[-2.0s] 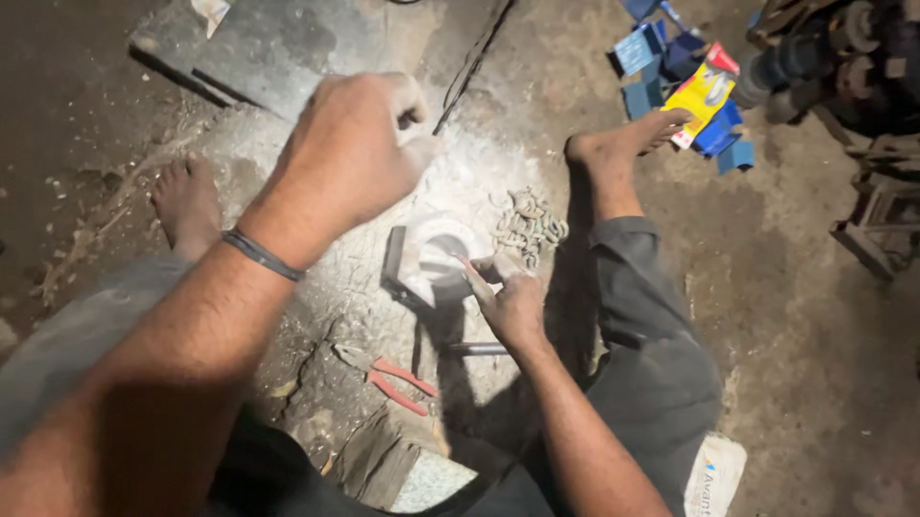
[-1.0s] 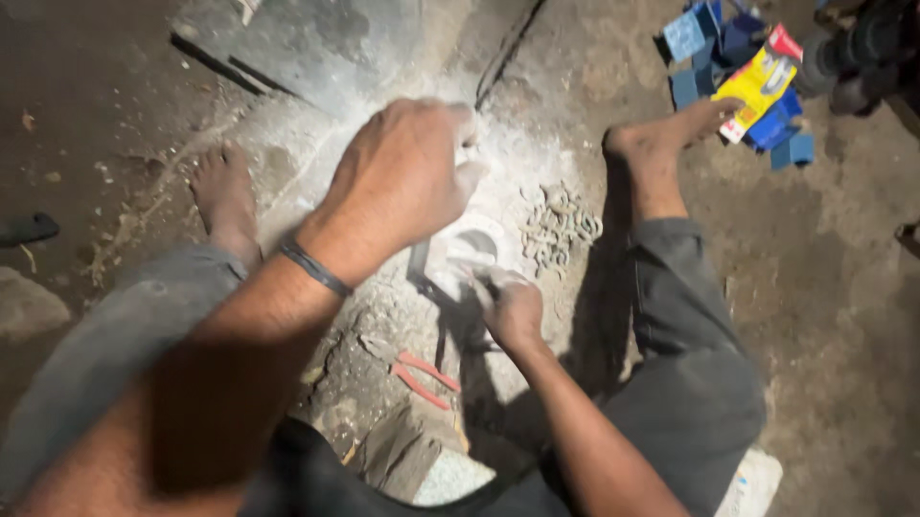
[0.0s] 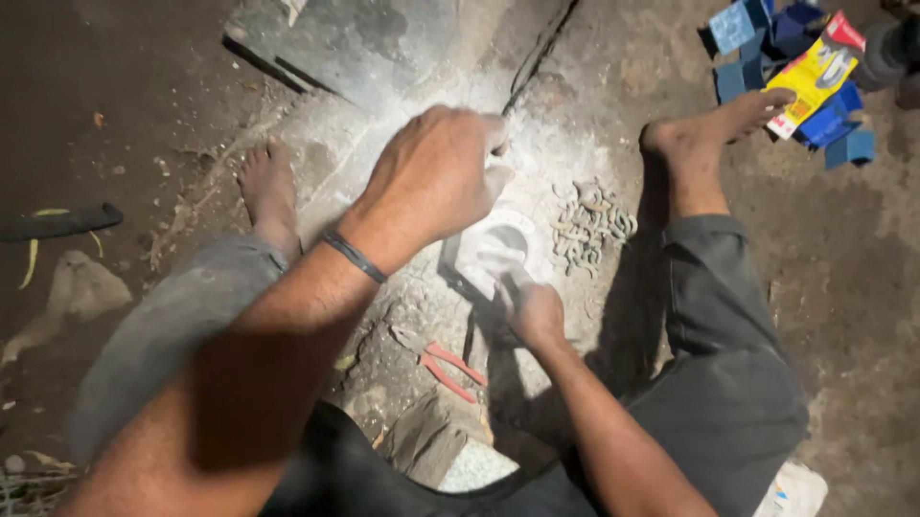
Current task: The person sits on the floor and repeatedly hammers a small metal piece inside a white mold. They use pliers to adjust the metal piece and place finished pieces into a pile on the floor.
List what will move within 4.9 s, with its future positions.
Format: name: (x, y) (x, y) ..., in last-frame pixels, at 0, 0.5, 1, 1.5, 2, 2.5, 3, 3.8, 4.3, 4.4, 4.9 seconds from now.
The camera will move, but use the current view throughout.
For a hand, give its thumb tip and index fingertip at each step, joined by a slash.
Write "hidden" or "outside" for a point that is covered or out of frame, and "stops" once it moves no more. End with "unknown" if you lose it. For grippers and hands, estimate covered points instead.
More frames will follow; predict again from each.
red-handled pliers: (436, 360) (436, 360) (436, 360) (436, 360) (436, 360) (419, 355) (422, 354) (658, 289) (645, 282) (640, 280) (624, 291)
small copper-colored metal tube: (519, 269) (522, 268) (526, 266) (526, 248) (548, 245) (526, 233) (542, 235) (568, 243) stops
left hand: (494, 178)/(483, 158) (493, 185)/(481, 158) (493, 176)/(481, 166) (484, 180)/(481, 182) (547, 235)/(558, 231) (536, 218)/(544, 217) (543, 231)/(538, 224) (571, 246)/(575, 236) (570, 255)/(576, 243) stops
right hand: (507, 284)/(512, 275) (506, 292)/(509, 287) (516, 289)/(519, 280) (535, 260)/(527, 261) (571, 263)/(544, 281) (436, 392)/(444, 378) (432, 379)/(447, 371) (640, 334)/(655, 299) (644, 325)/(667, 289) (647, 326)/(668, 289) (621, 331)/(631, 291)

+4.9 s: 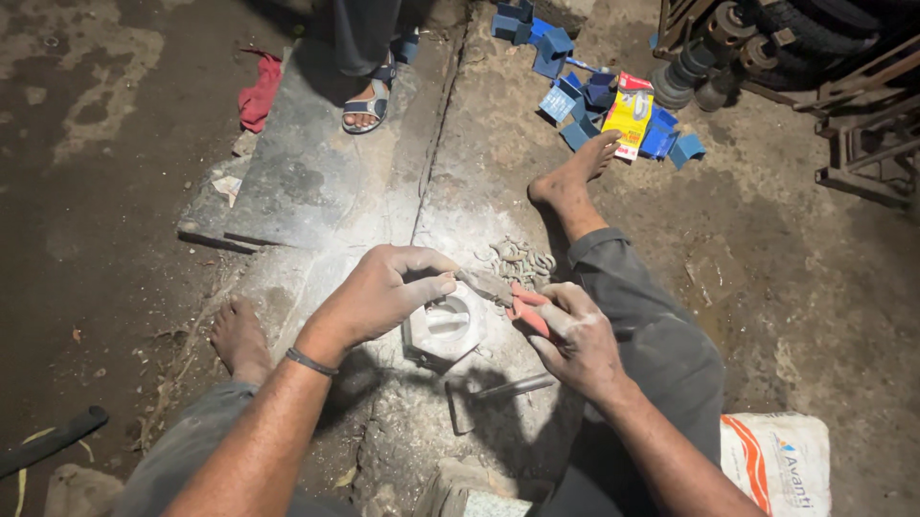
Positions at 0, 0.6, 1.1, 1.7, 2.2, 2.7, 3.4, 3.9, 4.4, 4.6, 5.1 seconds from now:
red-handled pliers: (515, 302) (518, 295) (517, 294) (435, 318) (403, 445) (441, 392) (464, 347) (446, 425) stops
metal-handled hammer: (489, 396) (489, 396) (489, 396) (489, 396) (489, 396) (489, 396) (489, 396) (489, 396) (465, 379) (468, 345) (445, 290)
small copper-colored metal tube: (451, 279) (452, 279) (455, 282) (417, 232) (363, 222) (302, 210) (371, 241) (406, 298) (438, 326) stops
left hand: (448, 286)/(455, 277) (449, 287)/(455, 279) (449, 292)/(454, 282) (419, 233)/(427, 224) (170, 147)/(202, 157) (291, 198)/(322, 210) (372, 250)/(377, 247) (393, 304)/(394, 302) (429, 329)/(425, 331) stops
right hand: (532, 336)/(522, 300) (538, 331)/(529, 296) (539, 326)/(542, 298) (434, 353)/(433, 378) (415, 452)/(435, 452) (448, 437)/(470, 442) (467, 390)/(488, 383) (489, 402)/(493, 393) (482, 420)/(493, 409) (486, 387)/(498, 393) (454, 327)/(471, 347)

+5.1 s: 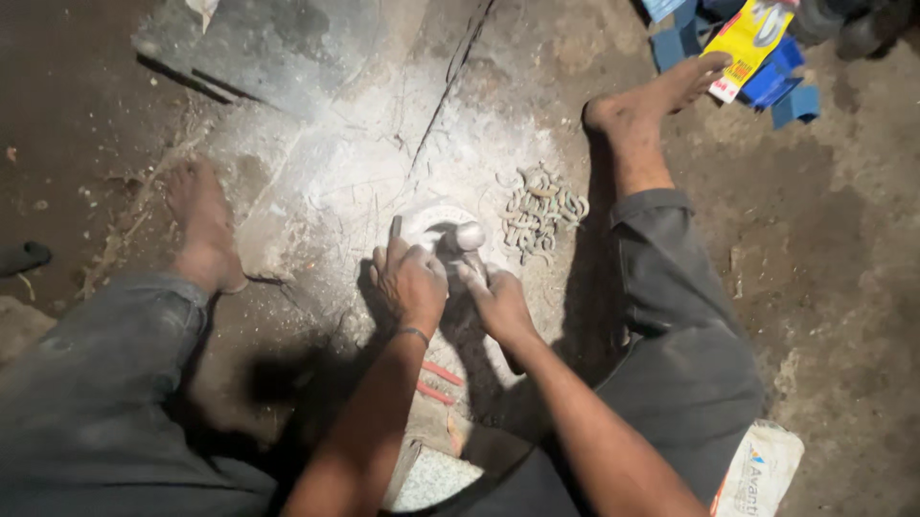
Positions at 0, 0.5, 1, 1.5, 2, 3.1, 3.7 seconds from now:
metal-handled hammer: (471, 258) (483, 254) (493, 247) (460, 258) (490, 246) (484, 245) (473, 351)
small copper-colored metal tube: (436, 250) hidden hidden hidden hidden hidden (414, 243)
left hand: (429, 262)/(427, 262) (428, 264)/(427, 258) (434, 261)/(424, 261) (432, 263)/(425, 258) (434, 262)/(428, 260) (433, 262)/(429, 265) (417, 248)/(420, 253)
right hand: (459, 268)/(472, 293) (472, 263)/(484, 290) (481, 261)/(487, 273) (457, 269)/(462, 280) (480, 261)/(486, 278) (470, 259)/(477, 290) (496, 352)/(497, 343)

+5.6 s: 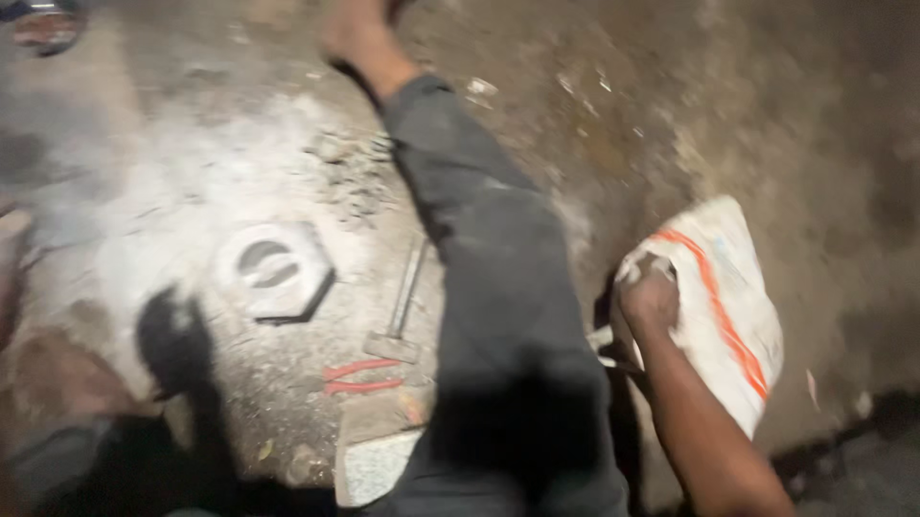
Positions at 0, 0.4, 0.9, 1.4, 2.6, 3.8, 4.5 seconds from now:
metal-handled hammer: (400, 319) (400, 319) (400, 319) (400, 319) (251, 247) (280, 274) (269, 251)
small copper-colored metal tube: hidden hidden (60, 231) (144, 246) (219, 260) (240, 272) hidden
left hand: (49, 227)/(37, 220) (64, 209)/(49, 197) (106, 225)/(108, 216) (159, 252)/(171, 249) (225, 269)/(225, 272) (236, 268)/(234, 269) (215, 280)/(231, 266)
right hand: (628, 267)/(648, 271) (358, 165)/(359, 153) (382, 211)/(392, 207) (315, 295)/(328, 283) (257, 281)/(300, 303) (279, 300)/(309, 303) (277, 279)/(317, 293)

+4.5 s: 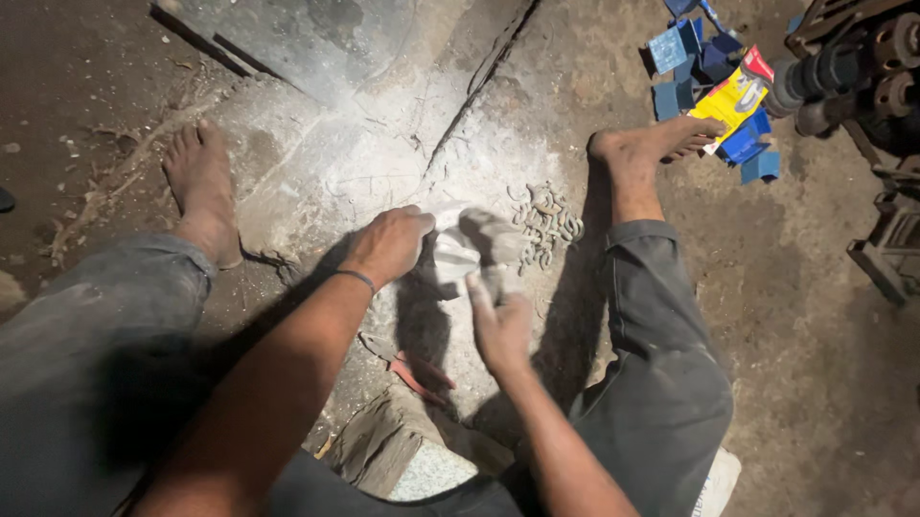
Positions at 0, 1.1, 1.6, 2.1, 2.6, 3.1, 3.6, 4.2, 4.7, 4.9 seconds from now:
red-handled pliers: (405, 368) (405, 368) (405, 368) (405, 368) (405, 368) (405, 368) (405, 368) (405, 368) (395, 352) (396, 358)
metal-handled hammer: (493, 258) (567, 276) (574, 261) (509, 265) (473, 330) (579, 384) stops
small copper-colored metal tube: hidden (436, 251) (436, 251) (436, 251) (438, 243) (483, 251) (479, 259) (486, 243) (486, 238) (481, 208)
left hand: (405, 231)/(424, 230) (385, 212)/(402, 190) (380, 214)/(397, 189) (397, 220)/(410, 206) (434, 245)/(430, 247) (464, 240)/(468, 225) (424, 209)/(428, 203) (487, 234)/(486, 228) (457, 230)/(478, 225) (456, 198)/(473, 194)
right hand: (475, 280)/(482, 311) (503, 283)/(498, 302) (514, 279)/(511, 293) (493, 295)/(501, 329) (472, 339)/(490, 326) (481, 262)/(489, 259) (472, 269)/(487, 270) (467, 284)/(462, 283) (414, 375)/(421, 357) (412, 375)/(417, 374)

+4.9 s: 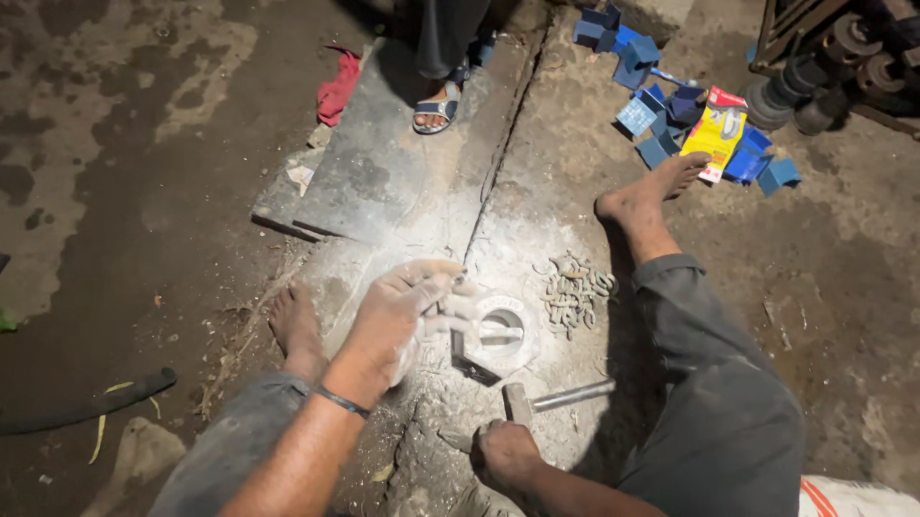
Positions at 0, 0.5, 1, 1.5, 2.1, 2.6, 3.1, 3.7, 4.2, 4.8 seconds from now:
red-handled pliers: (467, 442) (531, 351) (516, 320) (515, 319) (483, 391) (615, 412) (515, 433) (515, 372) (475, 333) (386, 302)
small copper-colored metal tube: (457, 279) (459, 256) (473, 273) (467, 277) hidden hidden (445, 317) (464, 324) (453, 251) (341, 180)
left hand: (444, 277)/(459, 273) (445, 268)/(457, 255) (459, 281)/(471, 273) (462, 288)/(473, 273) (423, 334)/(437, 307) (354, 296)/(358, 279) (440, 327)/(460, 311) (457, 332)/(478, 317) (449, 254)/(461, 251) (351, 181)/(363, 187)
right hand: (485, 458)/(491, 458) (523, 384)/(524, 388) (514, 352)/(520, 340) (522, 354)/(521, 326) (527, 324)/(540, 331) (610, 442)/(609, 441) (514, 463)/(540, 471) (526, 420)/(525, 377) (480, 370)/(473, 391) (383, 350)/(400, 384)

